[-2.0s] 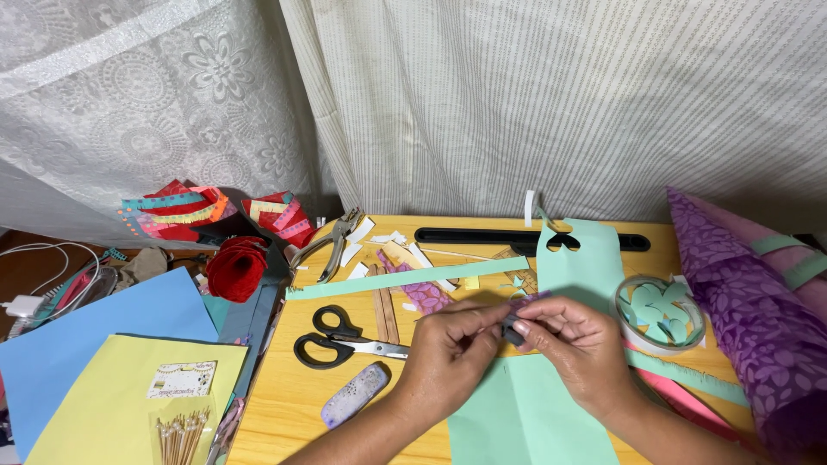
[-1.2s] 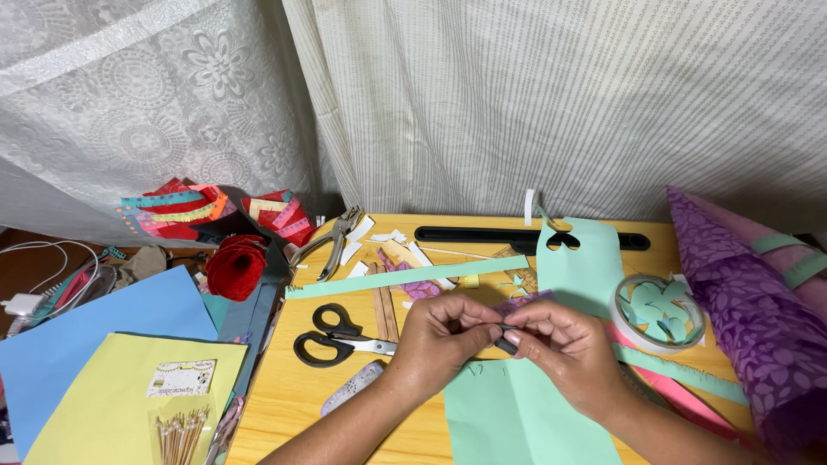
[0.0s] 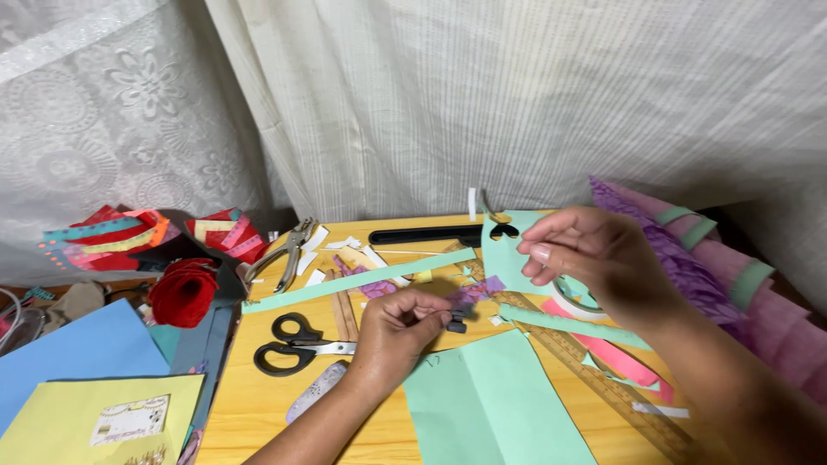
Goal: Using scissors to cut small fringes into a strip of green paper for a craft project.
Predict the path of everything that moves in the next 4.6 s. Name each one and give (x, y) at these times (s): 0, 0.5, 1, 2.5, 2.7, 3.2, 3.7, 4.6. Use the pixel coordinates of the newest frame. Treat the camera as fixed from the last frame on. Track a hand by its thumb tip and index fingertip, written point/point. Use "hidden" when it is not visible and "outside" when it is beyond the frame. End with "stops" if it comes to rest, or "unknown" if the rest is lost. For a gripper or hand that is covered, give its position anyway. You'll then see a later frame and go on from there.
small black clip-like piece: (456, 320) (450, 318) (413, 304) (350, 289) (355, 293) (356, 300) stops
pink paper strip: (607, 351) (607, 351) (607, 351) (536, 308) (505, 388) (533, 376) (492, 335) (472, 360)
fully fringed green paper strip: (575, 325) (575, 325) (575, 325) (575, 325) (575, 325) (521, 327) (560, 320) (442, 315)
creased green paper sheet: (491, 406) (491, 406) (491, 406) (491, 406) (491, 406) (499, 404) (511, 386) (506, 386)
purple floral paper scrap: (407, 292) (407, 292) (417, 317) (407, 320) stops
left hand: (450, 316)/(454, 308) (444, 310)/(446, 303) (406, 292)/(414, 282) (363, 290)/(365, 289) (370, 291)/(370, 287) (496, 464)/(530, 419) (498, 371)/(499, 317) (423, 284)/(424, 308)
right hand: (535, 253)/(526, 246) (455, 316)/(449, 305) (449, 324)/(443, 306) (594, 326)/(585, 329) (543, 311)/(522, 299) (539, 332)/(547, 326) (509, 257)/(523, 257) (489, 332)/(484, 330)

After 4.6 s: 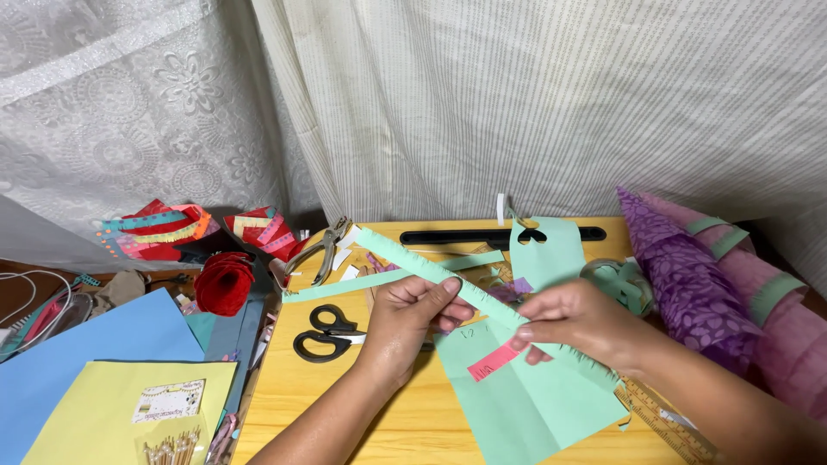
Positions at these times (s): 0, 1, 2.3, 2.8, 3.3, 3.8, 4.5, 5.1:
pink paper strip: (499, 358) (528, 334) (517, 344) stops
fully fringed green paper strip: (485, 304) (484, 357) (530, 334) (544, 305) (611, 307) (621, 331) (639, 330) (638, 327)
left hand: (456, 281)/(456, 304) (536, 401)/(531, 351) (484, 338)/(496, 332) (439, 309)/(436, 313) (513, 417)/(478, 423) (656, 445)/(643, 461) (687, 461)/(676, 463) (376, 285)/(377, 270)
right hand: (517, 332)/(511, 329) (550, 392)/(539, 359) (579, 361)/(570, 365) (665, 322)/(639, 316) (694, 207)/(684, 209) (586, 198)/(602, 201) (628, 245)/(599, 221) (491, 258)/(478, 243)

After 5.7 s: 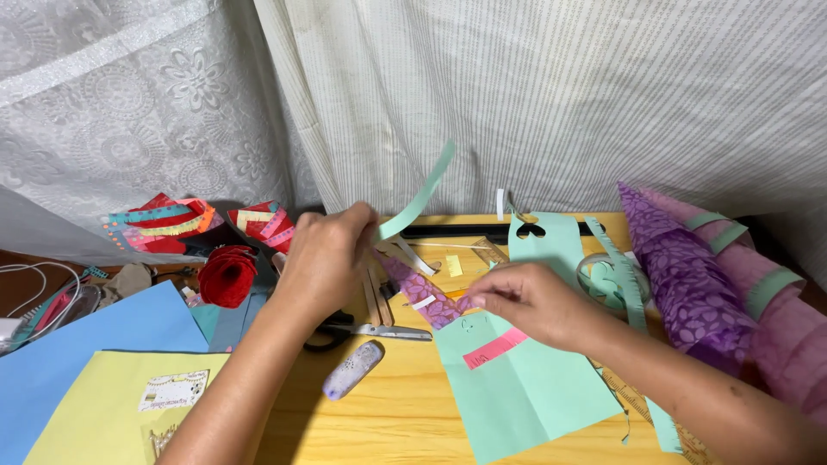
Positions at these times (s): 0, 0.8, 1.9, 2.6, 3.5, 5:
pink paper strip: (507, 342) (507, 342) (507, 342) (545, 317) (640, 333) (631, 331)
green paper strip with fringed tip: (394, 225) (584, 243) (699, 287) (741, 293) (769, 290) (707, 297)
small yellow paper scrap: (454, 265) (454, 265) (518, 290) (536, 332) (652, 332) (652, 332)
left hand: (368, 232)/(372, 231) (449, 255)/(452, 253) (508, 295)/(505, 288) (529, 343)/(510, 333) (625, 302)/(605, 297) (381, 258)/(382, 257)
right hand: (476, 300)/(462, 297) (553, 258)/(542, 268) (676, 295)/(665, 329) (707, 291)/(697, 318) (746, 284)/(736, 306) (691, 305)/(679, 330)

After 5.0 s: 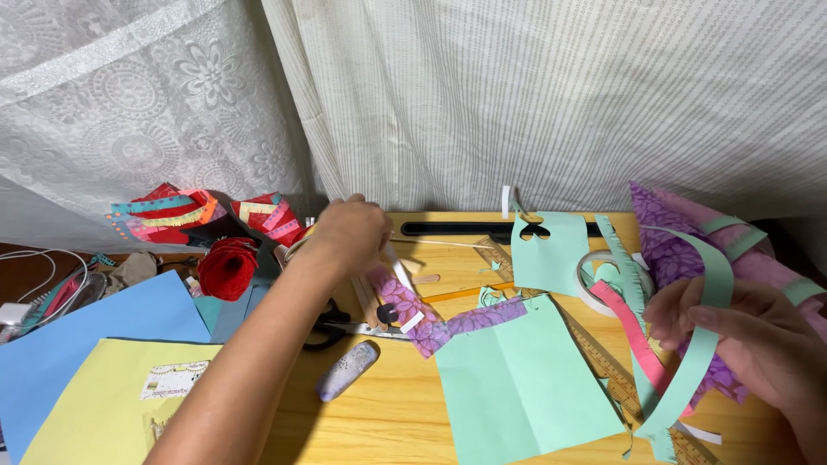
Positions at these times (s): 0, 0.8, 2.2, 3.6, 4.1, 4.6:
green paper strip with fringed tip: (713, 310) (762, 315) (541, 291) (566, 287) (571, 299) (588, 266)
black-handled scissors: (355, 328) (355, 328) (340, 330) (397, 253) (417, 248) (468, 292)
pale yellow fringed paper strip: (386, 252) (532, 291) (624, 332) stops
left hand: (375, 254)/(376, 253) (523, 300)/(508, 287) (315, 315)/(332, 318) (429, 264)/(417, 276) (457, 271)/(435, 261) (489, 328)/(483, 301)
right hand: (698, 313)/(683, 339) (754, 299)/(747, 318) (454, 315)/(448, 325) (478, 284)/(470, 285) (474, 284)/(474, 283) (507, 246)/(499, 255)

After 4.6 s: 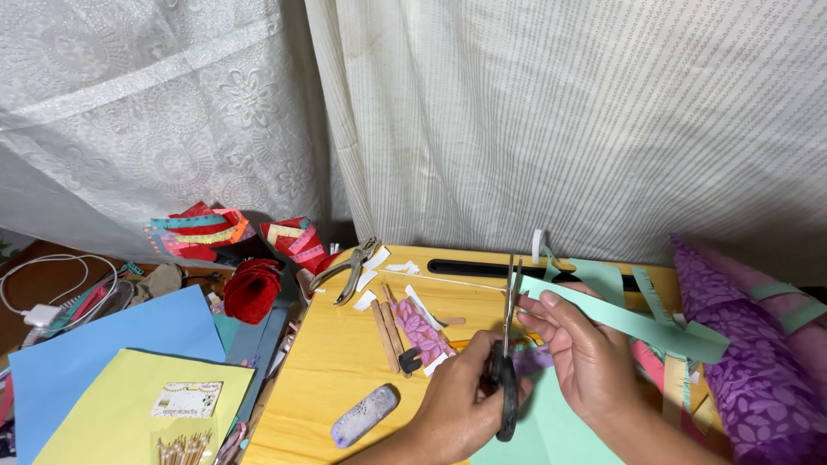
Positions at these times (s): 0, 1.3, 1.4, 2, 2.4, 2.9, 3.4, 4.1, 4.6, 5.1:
green paper strip with fringed tip: (633, 325) (618, 336) stops
left hand: (525, 383)/(518, 352) (526, 400)/(519, 364) (527, 400)/(521, 364) (524, 403)/(522, 360) (521, 401)/(523, 366) (520, 405)/(520, 372) (517, 401)/(524, 372) (519, 406)/(524, 375) (516, 401)/(519, 374) (516, 405)/(518, 364)
right hand: (546, 297)/(536, 304) (541, 310)/(540, 307) stops

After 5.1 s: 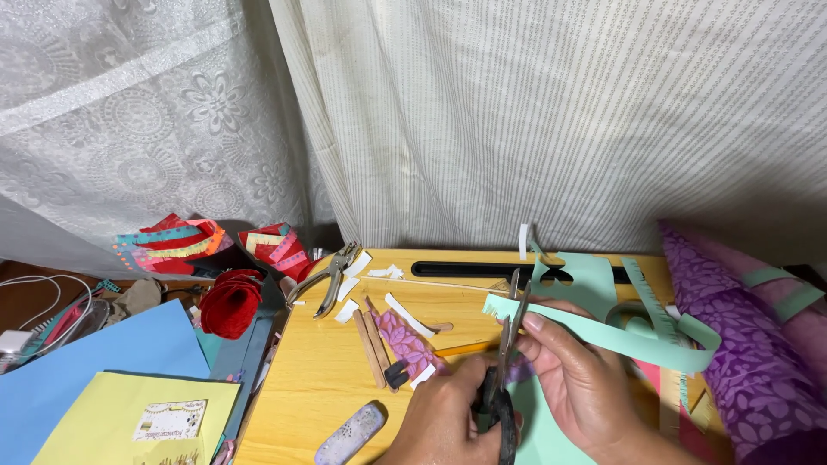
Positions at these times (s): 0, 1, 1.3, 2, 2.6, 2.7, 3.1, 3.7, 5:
left hand: (508, 415)/(510, 371) (508, 415)/(509, 397) (508, 416)/(515, 387) (510, 411)/(514, 390) (510, 416)/(511, 395) (510, 416)/(512, 391) (510, 413)/(511, 392) (506, 410)/(513, 389) (511, 415)/(518, 388)
right hand: (530, 316)/(517, 307) (532, 317)/(521, 309) (531, 317)/(522, 310) (534, 316)/(527, 307) (531, 315)/(524, 307) (532, 315)/(530, 307) stops

